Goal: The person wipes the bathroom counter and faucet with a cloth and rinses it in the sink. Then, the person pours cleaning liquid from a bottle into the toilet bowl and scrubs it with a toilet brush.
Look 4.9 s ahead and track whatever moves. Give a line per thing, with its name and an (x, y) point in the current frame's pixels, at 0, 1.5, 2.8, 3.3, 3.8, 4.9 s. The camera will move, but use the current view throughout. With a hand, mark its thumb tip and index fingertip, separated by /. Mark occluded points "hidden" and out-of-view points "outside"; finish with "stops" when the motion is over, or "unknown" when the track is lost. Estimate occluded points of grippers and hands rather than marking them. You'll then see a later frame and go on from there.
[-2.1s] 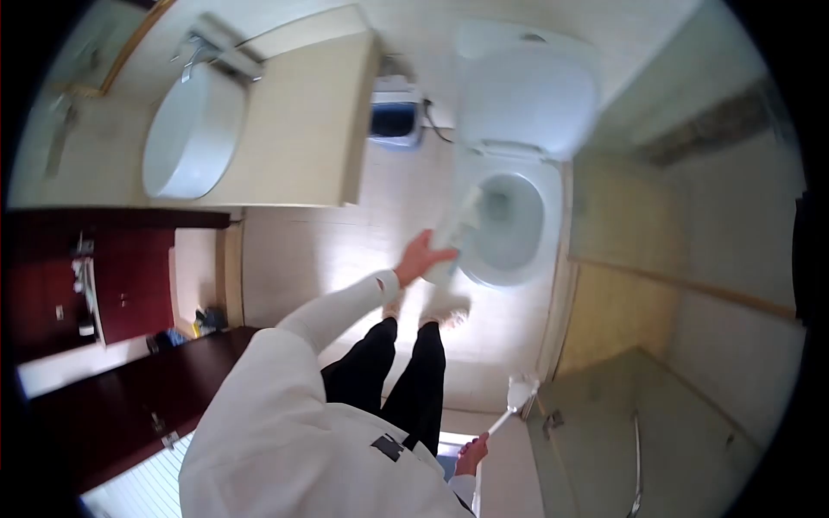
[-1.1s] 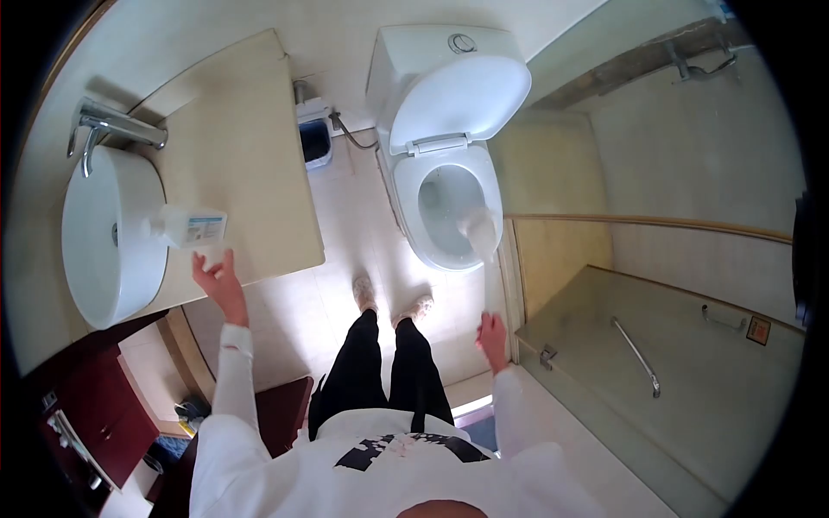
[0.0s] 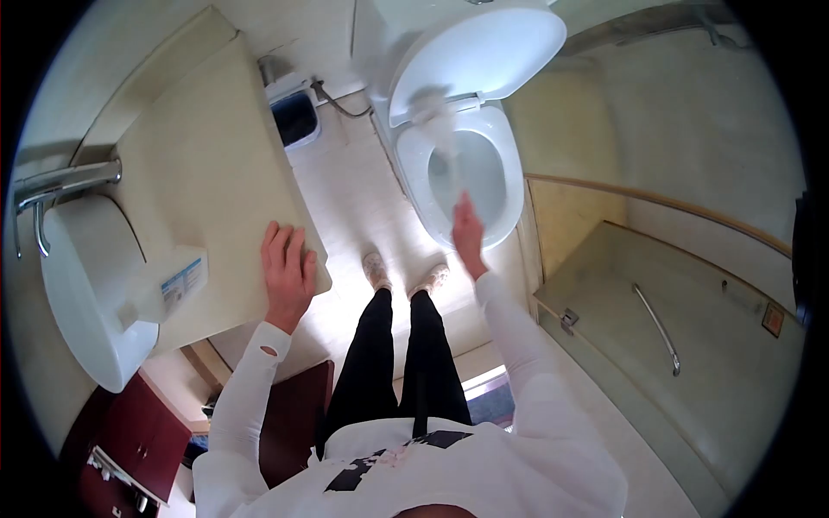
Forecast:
white toilet brush: (448, 153) (461, 167) (515, 256) (408, 182) (428, 186) (550, 251)
right hand: (457, 208)/(464, 190) (455, 206)/(465, 190) (510, 301)/(521, 284) (430, 240)/(434, 217) (438, 239)/(444, 219) (539, 288)/(548, 278)

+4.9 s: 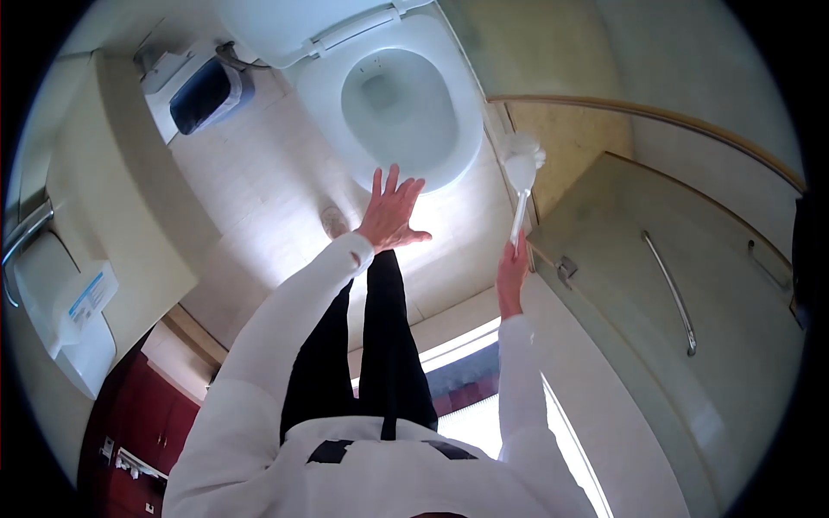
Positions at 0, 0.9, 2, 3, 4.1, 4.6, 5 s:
white toilet brush: (523, 192) (487, 125) (335, 112) (382, 56) (305, 96) (417, 51) (324, 101)
white toilet seat: (392, 107) outside outside stops
right hand: (510, 241)/(523, 227) (490, 196)/(499, 175) (322, 185)/(335, 159) (350, 105)/(373, 84) (289, 155)/(309, 127) (386, 95)/(411, 78) (316, 162)/(333, 140)

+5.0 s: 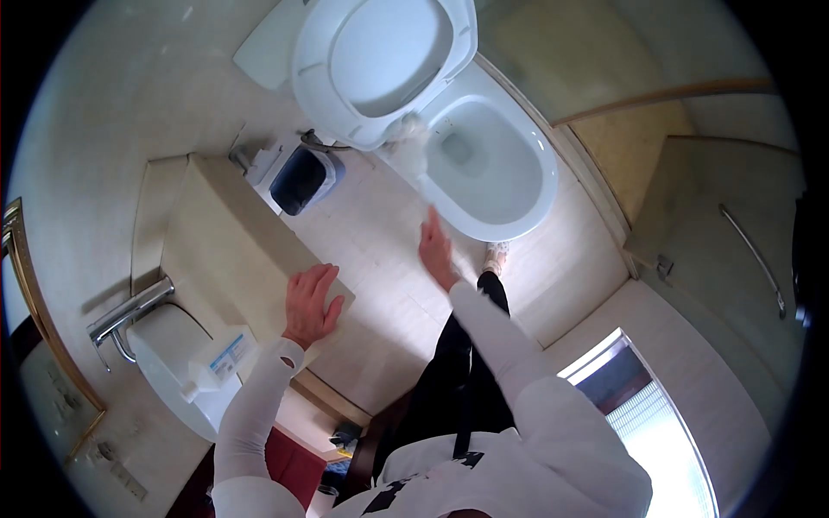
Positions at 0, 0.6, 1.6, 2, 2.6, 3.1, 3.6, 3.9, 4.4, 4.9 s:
white toilet brush: (418, 171) (426, 185) (502, 127) (419, 186) (565, 248) (497, 126) (439, 151) (519, 165) (442, 154) (428, 160)
right hand: (426, 224)/(436, 203) (433, 247)/(442, 225) (501, 174)/(509, 154) (440, 236)/(442, 210) (582, 297)/(584, 273) (551, 140)/(523, 125) (456, 162)/(455, 167) (547, 176)/(539, 166) (462, 167)/(460, 164) (445, 172)/(443, 170)

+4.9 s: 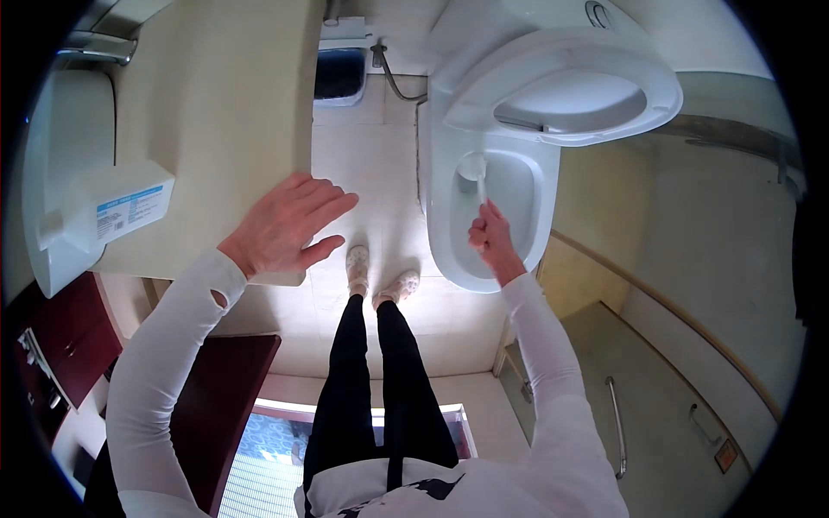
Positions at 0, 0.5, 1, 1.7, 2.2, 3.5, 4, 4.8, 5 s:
white toilet brush: (478, 181) (487, 178) (501, 258) (486, 186) (484, 183) (477, 201) (475, 225) (484, 222) (476, 201)
left hand: (328, 237)/(353, 198) (330, 237)/(353, 198) (329, 239)/(354, 204) (342, 243)/(364, 207) (346, 241)/(363, 201) (337, 242)/(357, 203) stops
right hand: (482, 204)/(482, 200) (490, 200)/(488, 193) (512, 289)/(511, 274) (483, 204)/(477, 210) (484, 208)/(482, 225) (481, 230)/(479, 216) (483, 273)/(485, 252) (498, 259)/(494, 242) (478, 231)/(477, 218)

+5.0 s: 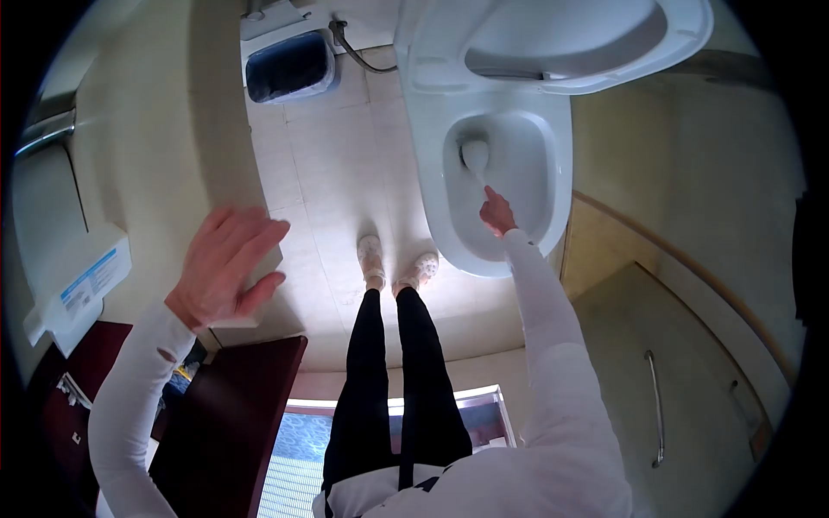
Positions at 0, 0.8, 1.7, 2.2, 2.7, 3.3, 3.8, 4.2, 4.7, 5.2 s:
white toilet brush: (479, 171) (469, 172) (497, 243) (490, 206) (488, 192) (484, 184) (483, 187) (483, 191) (481, 195) (474, 172)
right hand: (486, 206)/(485, 190) (480, 216)/(478, 200) (496, 276)/(503, 261) (483, 254)/(482, 241) (476, 238)/(480, 229) (471, 219)/(472, 217) unknown

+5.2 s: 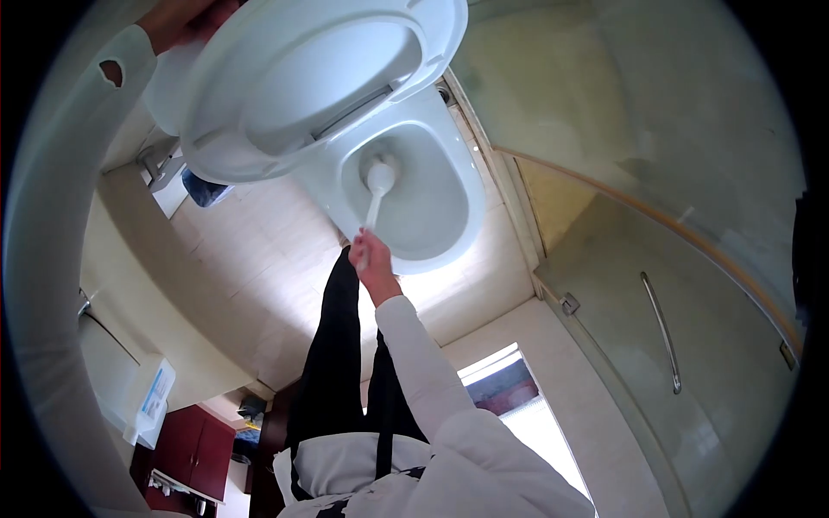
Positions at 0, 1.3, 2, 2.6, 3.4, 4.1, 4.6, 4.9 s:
white toilet brush: (377, 196) (407, 217) (392, 162) (360, 199) (476, 114) (360, 183) (411, 138) (362, 191)
left hand: outside/(248, 3) outside/(249, 4) outside/(244, 4) outside/(248, 4) outside/(244, 1) outside/(241, 2) (219, 342)/(217, 322) (250, 382)/(241, 355)
right hand: (358, 241)/(362, 232) (409, 261)/(403, 254) (375, 208)/(385, 196) (377, 246)/(383, 228) (459, 154)/(468, 140) (345, 239)/(350, 221) (359, 215)/(376, 199) (353, 248)/(366, 230)

